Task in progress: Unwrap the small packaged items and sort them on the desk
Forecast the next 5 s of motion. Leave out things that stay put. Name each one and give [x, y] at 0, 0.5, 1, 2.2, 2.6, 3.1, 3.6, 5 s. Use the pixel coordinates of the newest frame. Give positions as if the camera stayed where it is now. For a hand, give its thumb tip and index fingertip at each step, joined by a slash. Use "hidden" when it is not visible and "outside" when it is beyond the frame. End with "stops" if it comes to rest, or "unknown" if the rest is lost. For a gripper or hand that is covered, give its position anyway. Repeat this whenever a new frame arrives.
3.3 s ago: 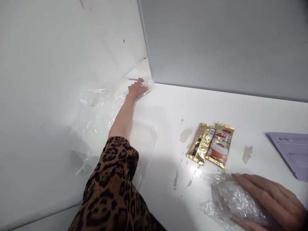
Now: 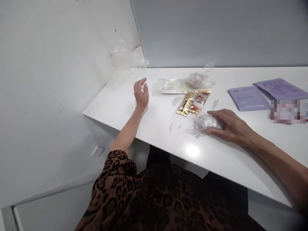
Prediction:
clear plastic wrap around small sweets: [206, 123] [245, 111] [226, 102] [238, 104] [241, 107] [227, 98] [226, 91] [280, 104]
left hand: [145, 83]/[146, 78] [247, 100]/[239, 94] [218, 87]/[212, 83] [233, 105]/[223, 92] [248, 99]/[236, 96] [213, 84]/[219, 80] [220, 85]/[212, 83] [233, 97]/[224, 85]
right hand: [208, 127]/[207, 113] [254, 93]/[239, 98] [226, 120]/[231, 93] [274, 93]/[255, 91] [247, 106]/[246, 99] [252, 107]/[263, 96] [233, 113]/[241, 95] outside

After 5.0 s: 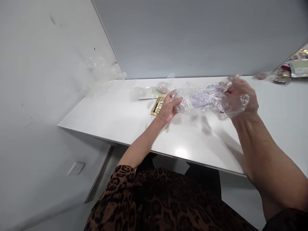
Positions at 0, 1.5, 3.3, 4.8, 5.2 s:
clear plastic wrap around small sweets: [207, 99] [177, 108] [203, 113] [219, 135] [236, 136]
left hand: [183, 98]/[177, 90] [168, 93]/[170, 93] [187, 100]/[175, 94] [165, 97]/[164, 89] [203, 122]/[202, 110]
right hand: [230, 78]/[227, 80] [185, 124]/[189, 127] [209, 92]/[209, 91] [217, 99]/[222, 100] [235, 86]/[240, 90]

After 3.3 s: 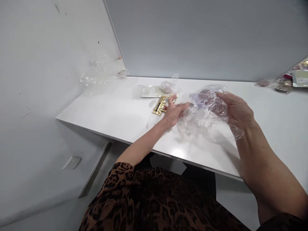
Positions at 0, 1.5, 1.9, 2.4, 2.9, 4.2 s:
clear plastic wrap around small sweets: [207, 114] [222, 136] [238, 135] [226, 132] [216, 129] [97, 108]
small round sweet in clear wrapper: hidden [198, 121] [200, 117] [190, 110] hidden [185, 108]
small round sweet in clear wrapper: hidden hidden hidden [202, 109] hidden [208, 111]
left hand: [190, 101]/[179, 94] [168, 96]/[168, 89] [204, 124]/[204, 112] [187, 116]/[191, 108] [214, 115]/[206, 108] [147, 104]/[147, 97]
right hand: [213, 95]/[214, 94] [221, 102]/[225, 104] [240, 90]/[245, 95] unknown

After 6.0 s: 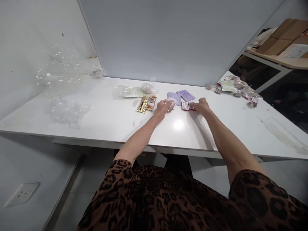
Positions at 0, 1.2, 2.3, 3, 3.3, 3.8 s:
small red and white box: [185, 106] [186, 107] [190, 108] [232, 92] hidden hidden
small red and white box: [193, 107] [188, 107] [192, 109] [235, 91] hidden hidden
small round sweet in clear wrapper: [170, 106] [171, 104] [170, 105] [170, 105] [173, 105] [193, 119]
small round sweet in clear wrapper: [171, 105] [171, 103] [171, 104] [173, 103] [176, 102] [198, 116]
left hand: [175, 100]/[170, 100] [173, 99]/[169, 98] [173, 100]/[169, 100] [175, 98]/[170, 100] [177, 99]/[172, 101] [196, 114]/[189, 111]
right hand: [185, 102]/[195, 100] [182, 108]/[191, 106] [186, 112]/[194, 106] [232, 83]/[235, 84] [216, 88]/[220, 90] [195, 115]/[194, 119]

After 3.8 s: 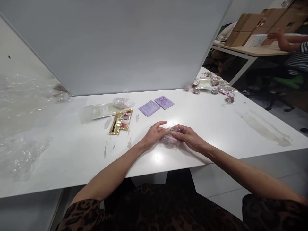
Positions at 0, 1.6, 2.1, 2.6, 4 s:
purple packet with barcode: [149, 108] [149, 108] [149, 108] [149, 108] [185, 113]
purple patterned packet: [164, 102] [164, 102] [164, 102] [164, 102] [188, 119]
small round sweet in clear wrapper: [172, 135] [178, 135] [206, 79] hidden hidden
small round sweet in clear wrapper: [174, 133] [179, 133] [207, 79] hidden hidden
left hand: [173, 130]/[168, 123] [175, 133]/[170, 119] [171, 131]/[167, 120] [169, 130]/[174, 125] [169, 121]/[167, 117]
right hand: [172, 133]/[173, 135] [180, 129]/[181, 131] [207, 80]/[206, 82] [172, 111]/[174, 108] [189, 118]/[195, 112]

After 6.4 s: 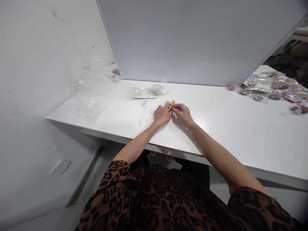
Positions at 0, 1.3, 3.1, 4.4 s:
plastic-wrapped pink bundle: [159, 89] [159, 89] [186, 108] [193, 103]
left hand: [171, 111]/[170, 107] [196, 105]/[200, 109] [180, 91]/[183, 98] [180, 97]/[175, 97]
right hand: [172, 109]/[174, 107] [244, 83]/[250, 86] [187, 98]/[185, 103] [225, 89]/[227, 94]

